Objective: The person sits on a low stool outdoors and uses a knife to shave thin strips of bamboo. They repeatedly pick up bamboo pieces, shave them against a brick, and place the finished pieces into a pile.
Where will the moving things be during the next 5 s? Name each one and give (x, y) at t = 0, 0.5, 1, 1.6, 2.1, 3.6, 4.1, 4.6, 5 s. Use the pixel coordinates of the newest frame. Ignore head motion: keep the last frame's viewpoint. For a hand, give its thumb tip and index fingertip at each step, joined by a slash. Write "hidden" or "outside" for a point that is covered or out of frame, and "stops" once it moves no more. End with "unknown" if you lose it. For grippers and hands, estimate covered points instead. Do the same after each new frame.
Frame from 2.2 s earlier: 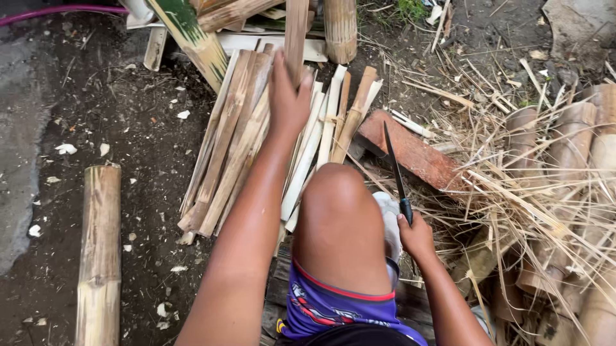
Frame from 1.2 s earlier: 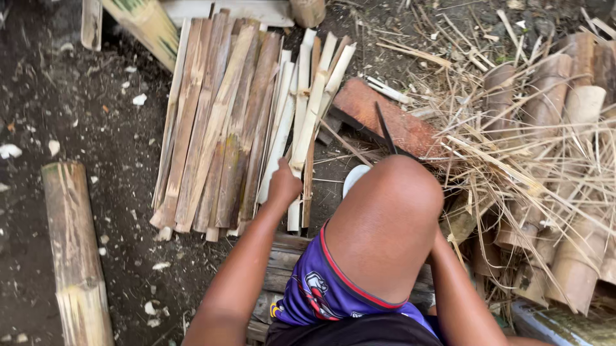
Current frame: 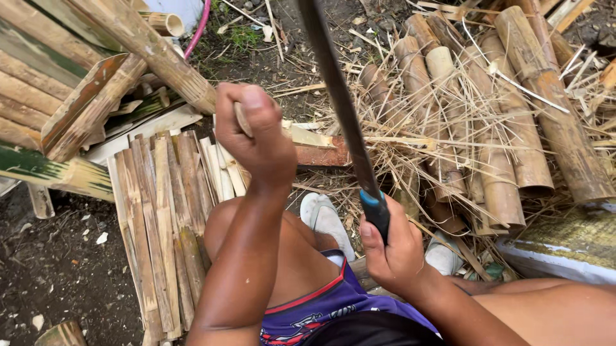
knife with blue and black handle: (348, 120) (345, 153) (320, 128) (334, 145) (327, 127) (305, 145) (310, 137) (348, 172) (300, 125)
pale bamboo slat with a node: (274, 130) (299, 120) (308, 108) (311, 89) (294, 89) (254, 100) (251, 99) (254, 98) (261, 99)
left hand: (251, 93)/(260, 109) (287, 87)/(299, 110) (297, 68)/(302, 99) (266, 45)/(272, 59) (249, 38)/(263, 59) (175, 52)/(211, 63) (153, 43)/(202, 58) (172, 53)/(222, 56) (245, 66)/(243, 65)
right hand: (365, 224)/(372, 195) (357, 204)/(364, 190) (348, 189)/(355, 178) (341, 181)/(351, 170) (339, 166)/(350, 165) (318, 183)/(325, 178) (336, 198)/(341, 195) (358, 205)/(366, 207) (336, 203)/(342, 195)

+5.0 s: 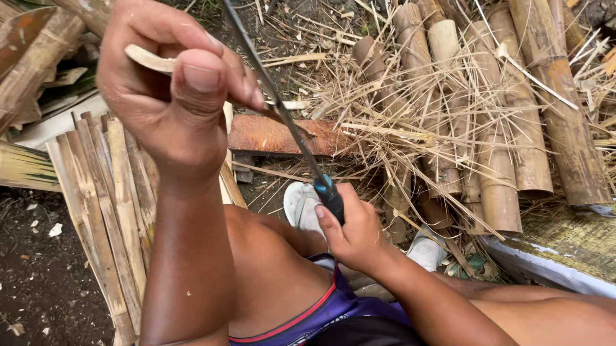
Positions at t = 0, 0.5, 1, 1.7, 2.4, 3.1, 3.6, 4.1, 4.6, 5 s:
knife with blue and black handle: (287, 120) (331, 156) (272, 112) (334, 156) (397, 145) (303, 142) (324, 152) (314, 154) (258, 144) (336, 164)
pale bamboo slat with a node: (236, 96) (240, 98) (228, 79) (266, 119) (228, 62) (258, 130) (258, 127) (252, 132) (248, 121) (228, 129)
left hand: (194, 83)/(200, 67) (157, 63)/(176, 64) (159, 20)/(167, 42) (228, 129)/(238, 120) (269, 84)/(279, 83) (182, 91)/(216, 111) (164, 102)/(192, 115) (154, 119)/(184, 124) (148, 95)/(186, 118) (92, 115)/(135, 97)
right hand: (325, 212)/(331, 201) (343, 195)/(351, 194) (313, 197)/(322, 188) (350, 196)/(360, 198) (400, 186)/(410, 194) (313, 190)/(322, 184) (324, 179)/(335, 177) (317, 187)/(326, 179) (315, 194)/(320, 180) (347, 196)/(355, 183)

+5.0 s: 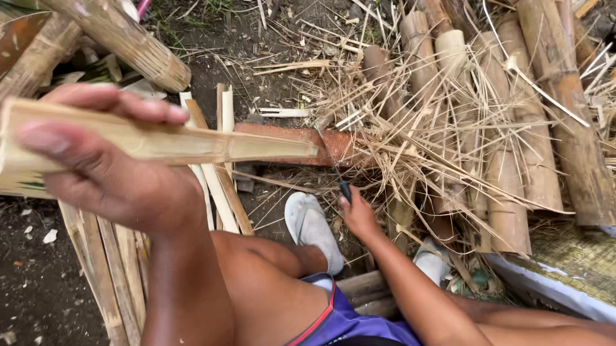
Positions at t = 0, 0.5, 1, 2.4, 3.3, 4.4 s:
knife with blue and black handle: (332, 161) (299, 140) (322, 165) (279, 125) (325, 147) (308, 160)
pale bamboo slat with a node: (207, 146) (189, 131) (175, 150) (172, 122) (180, 117) (78, 155)
left hand: (41, 144)/(98, 115) (59, 116)/(137, 107) (101, 115)/(145, 112) (142, 133)/(159, 106) (169, 94)/(169, 85) (113, 197)/(74, 187)
right hand: (343, 195)/(351, 181) (311, 186)/(319, 176) (335, 208)/(345, 204) (316, 213)/(322, 197) (334, 187)/(345, 186) (332, 199)/(341, 192)

